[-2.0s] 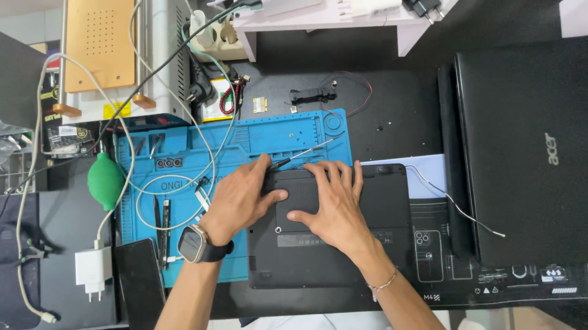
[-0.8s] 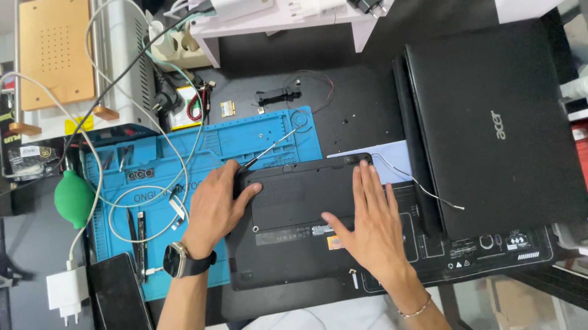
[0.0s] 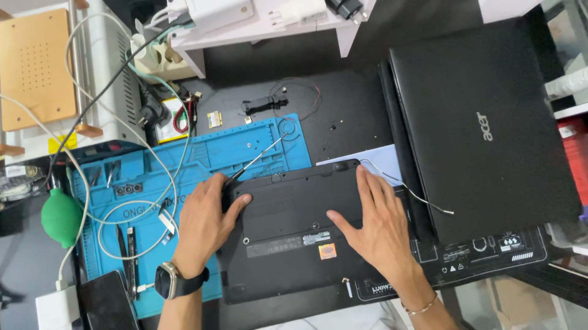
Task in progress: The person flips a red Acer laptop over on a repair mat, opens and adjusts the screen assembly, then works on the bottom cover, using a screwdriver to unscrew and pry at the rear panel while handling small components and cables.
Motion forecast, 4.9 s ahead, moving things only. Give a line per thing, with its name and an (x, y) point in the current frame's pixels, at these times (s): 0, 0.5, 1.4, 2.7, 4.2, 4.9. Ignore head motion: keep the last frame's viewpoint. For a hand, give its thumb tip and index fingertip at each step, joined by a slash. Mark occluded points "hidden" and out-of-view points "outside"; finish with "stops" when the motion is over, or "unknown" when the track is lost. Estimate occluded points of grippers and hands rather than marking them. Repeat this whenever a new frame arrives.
screwdriver with black and blue handle: (242, 171) (240, 172) (267, 168) (267, 195) (316, 226) hidden
left hand: (249, 198)/(226, 186) (257, 206)/(225, 186) (251, 176)/(250, 172) (247, 204)/(249, 196) (319, 258)/(285, 236) (313, 254)/(318, 229)
right hand: (330, 213)/(365, 165) (338, 222)/(364, 179) (321, 198)/(328, 196) (330, 181)/(326, 176) (324, 205)/(312, 183) (325, 204)/(313, 183)

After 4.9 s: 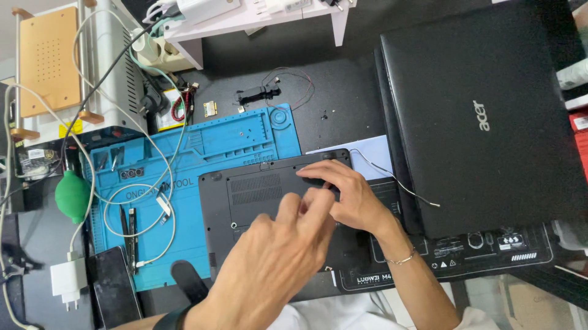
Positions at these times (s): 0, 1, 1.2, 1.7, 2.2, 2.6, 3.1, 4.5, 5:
left hand: (290, 243)/(297, 219) (293, 243)/(284, 239) (293, 241)/(286, 233) (310, 247)/(300, 235) (298, 242)/(288, 234) (272, 245)/(274, 224) (265, 243)/(271, 224) (271, 244)/(265, 234) (269, 243)/(266, 230)
right hand: (314, 195)/(303, 174) (320, 193)/(309, 181) (315, 189)/(309, 171) (316, 194)/(303, 179) (313, 195)/(305, 179) (314, 192)/(306, 183) (311, 195)/(304, 186) stops

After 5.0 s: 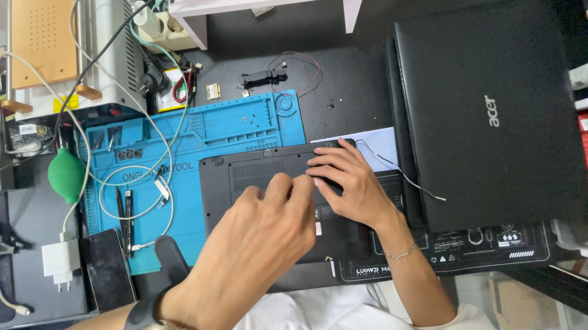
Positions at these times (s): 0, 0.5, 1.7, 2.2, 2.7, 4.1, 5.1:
left hand: (279, 224)/(276, 211) (279, 225)/(280, 210) (277, 224)/(275, 220) (288, 219)/(284, 207) (281, 220)/(282, 204) (282, 221)/(284, 199) (248, 221)/(247, 213)
right hand: (317, 181)/(312, 174) (317, 182)/(310, 174) (317, 182)/(312, 174) (318, 184)/(311, 174) (318, 182)/(311, 174) (318, 182)/(310, 174) (343, 159)/(332, 154)

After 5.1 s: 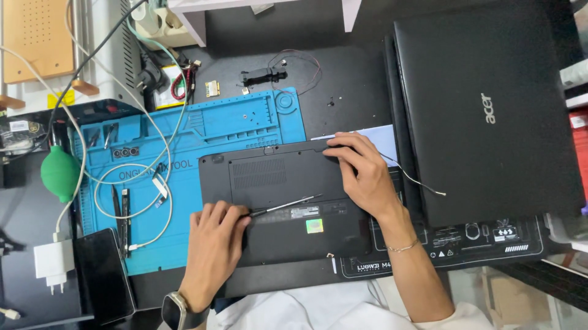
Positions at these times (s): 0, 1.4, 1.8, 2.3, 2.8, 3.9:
screwdriver with black and blue handle: (263, 212) (274, 211) (273, 209) (272, 207) (274, 212) (240, 215)
left hand: (244, 220)/(243, 212) (259, 218)/(258, 215) (254, 215)/(255, 214) (256, 214)/(254, 211) (259, 218)/(256, 213) (230, 231)/(222, 225)
right hand: (340, 156)/(329, 152) (337, 155)/(328, 150) (336, 155)/(328, 151) (329, 163)/(322, 159) (332, 162)/(326, 158) (334, 158)/(327, 148)

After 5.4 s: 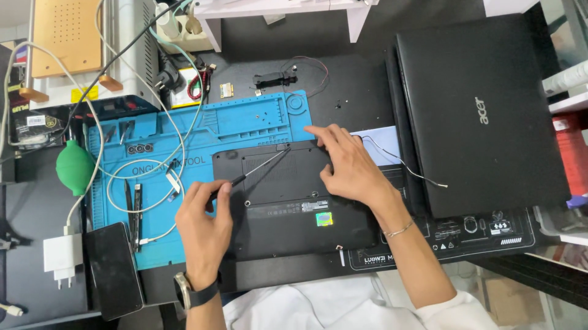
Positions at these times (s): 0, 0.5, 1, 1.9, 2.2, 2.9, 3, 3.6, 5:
screwdriver with black and blue handle: (241, 179) (222, 203) (248, 209) (246, 206) stops
left hand: (227, 186)/(226, 185) (208, 214)/(207, 213) (235, 220)/(236, 216) (232, 217)/(233, 214) stops
right hand: (331, 167)/(308, 129) (333, 168)/(304, 119) (329, 162)/(298, 108) (305, 147)/(305, 95) (301, 148)/(305, 96) (297, 149)/(304, 97) (296, 149)/(304, 97) (297, 151)/(303, 108) (342, 127)/(347, 97)

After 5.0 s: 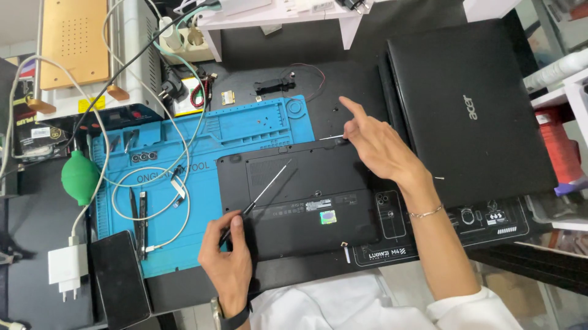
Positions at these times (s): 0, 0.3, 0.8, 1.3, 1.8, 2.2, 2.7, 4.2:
screwdriver with black and blue handle: (251, 206) (271, 185) (311, 141) (322, 97) (321, 91) (317, 95) (317, 100) (211, 251)
left hand: (238, 217)/(237, 213) (261, 190)/(255, 186) (303, 139)/(300, 137) (327, 75)/(315, 85) (326, 61)/(313, 70) (321, 63)/(311, 61) (321, 68)/(312, 76) (186, 228)/(202, 241)
right hand: (343, 126)/(346, 99) (375, 125)/(360, 106) (389, 119)/(367, 108) (395, 118)/(376, 107) (396, 115)/(377, 106) (393, 117)/(377, 106) (385, 120)/(373, 108) (303, 145)/(303, 113)

